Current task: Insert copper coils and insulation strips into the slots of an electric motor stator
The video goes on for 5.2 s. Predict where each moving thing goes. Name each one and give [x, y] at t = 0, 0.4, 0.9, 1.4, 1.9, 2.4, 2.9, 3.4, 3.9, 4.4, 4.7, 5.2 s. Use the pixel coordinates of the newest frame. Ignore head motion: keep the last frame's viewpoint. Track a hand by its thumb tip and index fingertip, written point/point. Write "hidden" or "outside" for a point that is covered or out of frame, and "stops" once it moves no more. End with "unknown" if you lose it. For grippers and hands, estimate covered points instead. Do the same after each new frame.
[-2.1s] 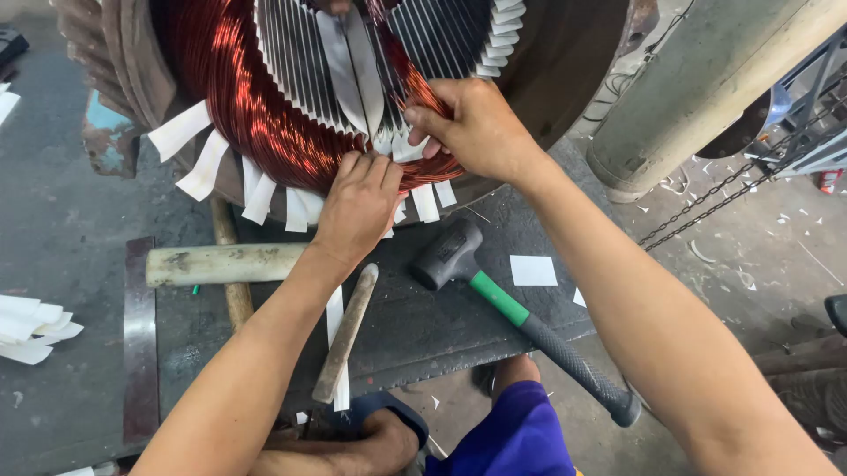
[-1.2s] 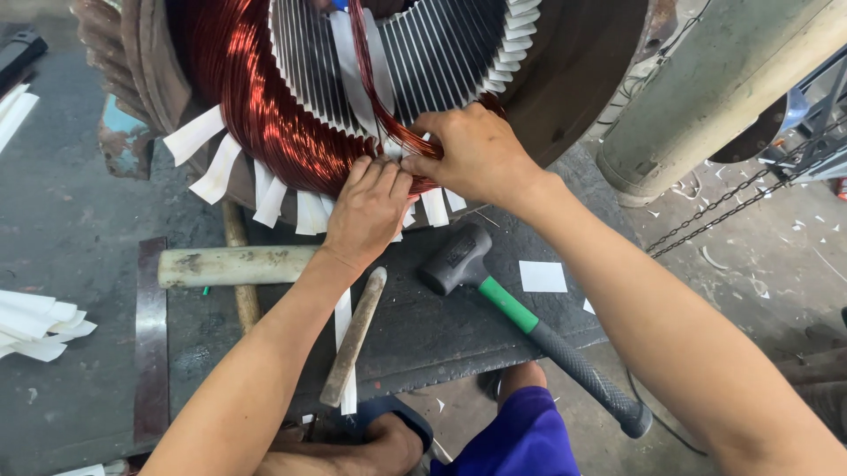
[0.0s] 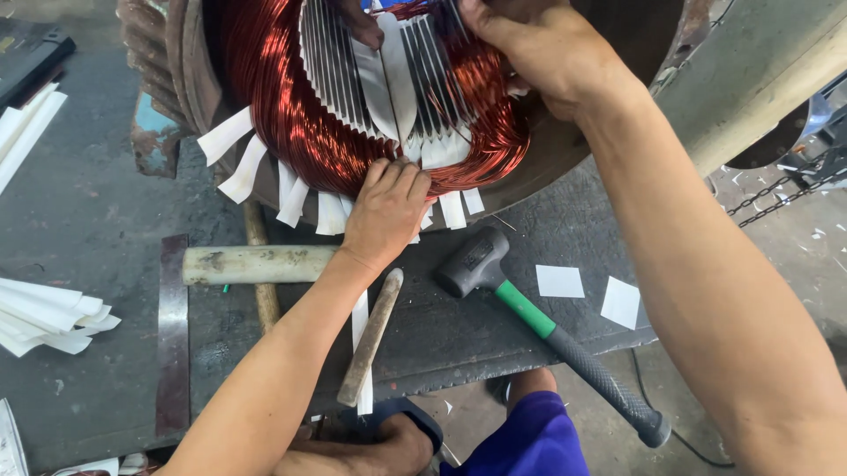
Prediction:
loose copper wire coil: [487, 112] [482, 113] [506, 103] [478, 128] [486, 132] [483, 136] [488, 139] [490, 136] [488, 138] [488, 135] [489, 133] [481, 143]
left hand: [431, 194]/[426, 180] [435, 195]/[425, 178] [431, 196]/[423, 185] [437, 195]/[422, 178] [423, 199]/[422, 167] [423, 204]/[420, 168] [423, 207]/[421, 173] [418, 194]/[418, 176] [420, 179]/[420, 177] stops
right hand: [462, 4]/[459, 26] outside [375, 86]/[356, 41] [417, 154]/[424, 156] [431, 190]/[432, 185] [440, 195]/[439, 196] [447, 202]/[440, 197] [439, 207]/[436, 186] [435, 202]/[438, 193] [439, 201]/[438, 189] stops

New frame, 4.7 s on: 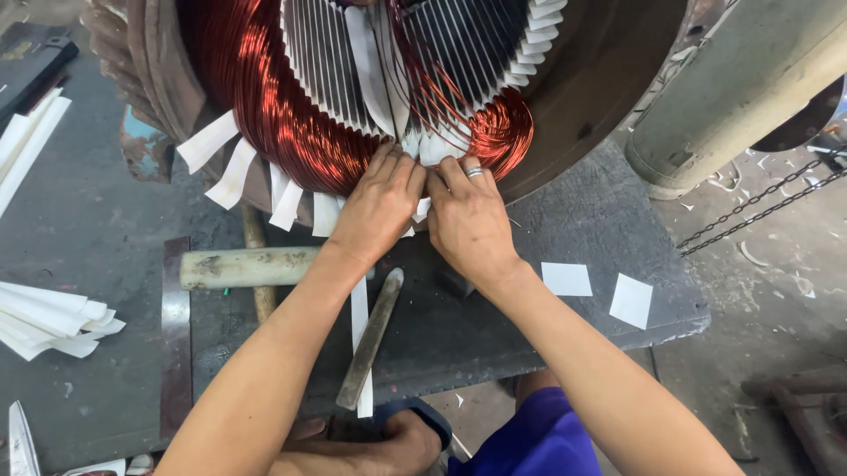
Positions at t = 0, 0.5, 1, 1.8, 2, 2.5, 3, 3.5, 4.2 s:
loose copper wire coil: [484, 127] [477, 138] [473, 143] [482, 126] [481, 126] [434, 124] [429, 88] [480, 129] [488, 121]
left hand: [412, 179]/[414, 175] [412, 180]/[416, 175] [413, 182]/[416, 175] [414, 179]/[419, 174] [412, 182]/[417, 174] [394, 182]/[417, 172] [395, 184]/[418, 168] [393, 180]/[416, 173] [400, 188]/[414, 167]
right hand: [434, 201]/[431, 183] [435, 199]/[429, 184] [436, 199]/[431, 181] [440, 201]/[431, 181] [440, 200]/[431, 180] [438, 83]/[436, 71] [406, 106]/[416, 86] [435, 68]/[435, 90] [407, 152]/[382, 131]

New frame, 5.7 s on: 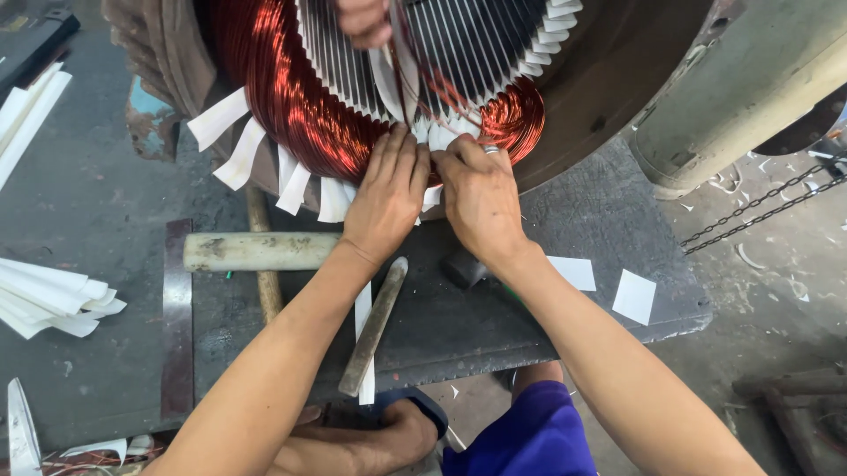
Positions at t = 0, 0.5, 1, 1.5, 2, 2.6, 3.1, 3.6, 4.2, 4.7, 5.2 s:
loose copper wire coil: [495, 119] [502, 118] [482, 88] [507, 101] [501, 100] [507, 87] [468, 130] [447, 114] [494, 121] [485, 130] [497, 67]
right hand: [440, 166]/[434, 161] [443, 177]/[437, 174] [447, 129]/[430, 124] [459, 150]/[441, 96] [462, 126]/[448, 95] [452, 139]/[462, 70] [467, 76]/[467, 53] [436, 80]/[441, 92] [461, 33]/[473, 1] [556, 23]/outside [478, 110]/[435, 105]

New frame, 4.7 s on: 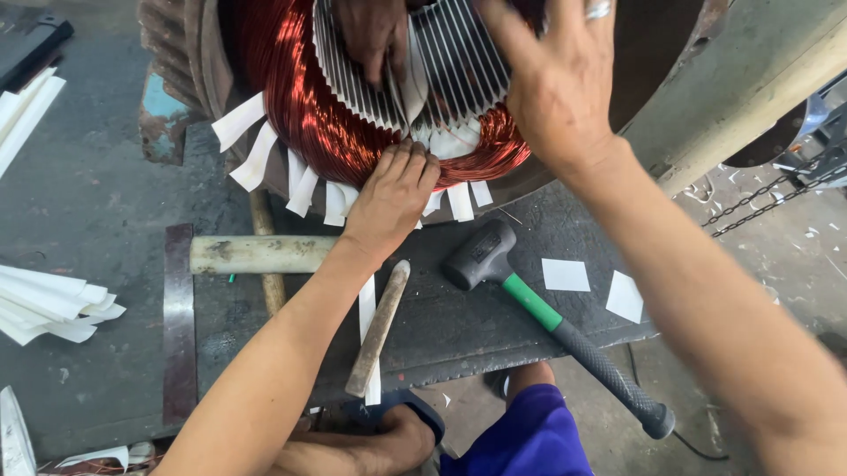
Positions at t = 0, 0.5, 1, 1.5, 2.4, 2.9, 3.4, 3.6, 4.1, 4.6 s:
loose copper wire coil: [495, 135] [501, 78] [518, 65] [463, 113] [449, 142] [508, 116] [508, 124] stops
left hand: [408, 180]/[432, 161] [412, 181]/[432, 157] [423, 175]/[432, 157] [412, 177]/[432, 159] [413, 176]/[433, 159] [424, 173]/[432, 157] [418, 175]/[423, 162] [419, 175]/[425, 156] [419, 169]/[425, 153] [424, 169]/[428, 151]
right hand: [561, 38]/outside [483, 118]/[441, 113] [449, 111]/[443, 101] [462, 101]/[475, 60] [448, 108]/[446, 119] [433, 153]/[432, 142] [435, 167]/[436, 164] [438, 170]/[440, 170] [438, 155]/[439, 159] [443, 155]/[443, 148]

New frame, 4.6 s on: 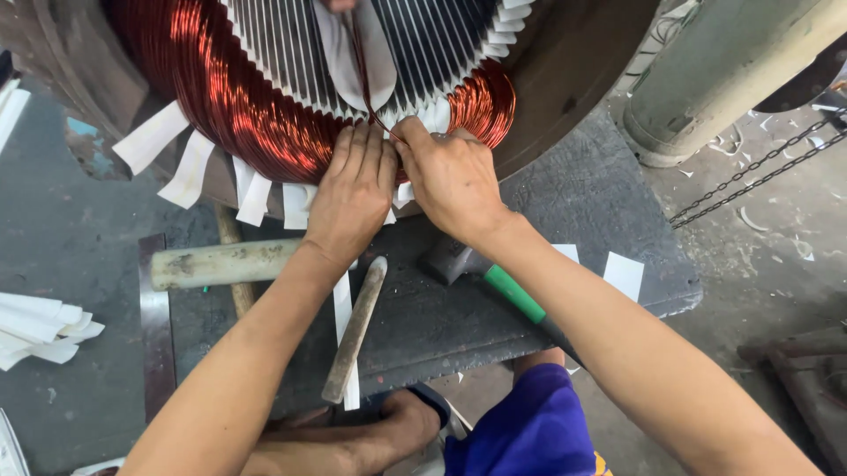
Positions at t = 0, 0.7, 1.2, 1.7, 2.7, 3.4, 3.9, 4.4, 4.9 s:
right hand: [400, 147]/[401, 139] [400, 153]/[405, 152] [399, 146]/[409, 142] [402, 139]/[408, 140] [400, 140]/[403, 139] [403, 150]/[407, 142] [400, 135]/[406, 134] [395, 136]/[405, 132] [396, 124]/[399, 123]

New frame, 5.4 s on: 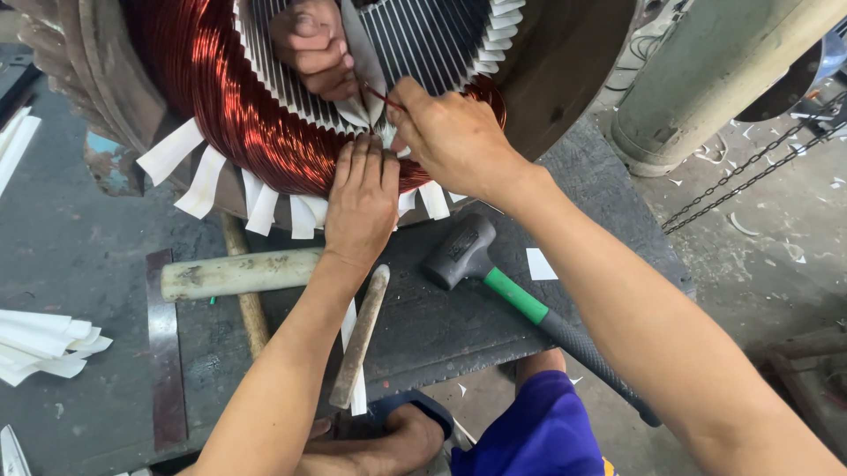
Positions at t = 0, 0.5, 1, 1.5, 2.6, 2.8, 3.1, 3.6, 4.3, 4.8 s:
right hand: [392, 114]/[400, 112] [406, 149]/[413, 151] [396, 175]/[415, 166] [401, 168]/[409, 168] [398, 164]/[401, 159] [399, 163]/[396, 153] [394, 167]/[390, 157] [393, 170]/[391, 156] [391, 167]/[394, 159] [391, 159]/[392, 152]

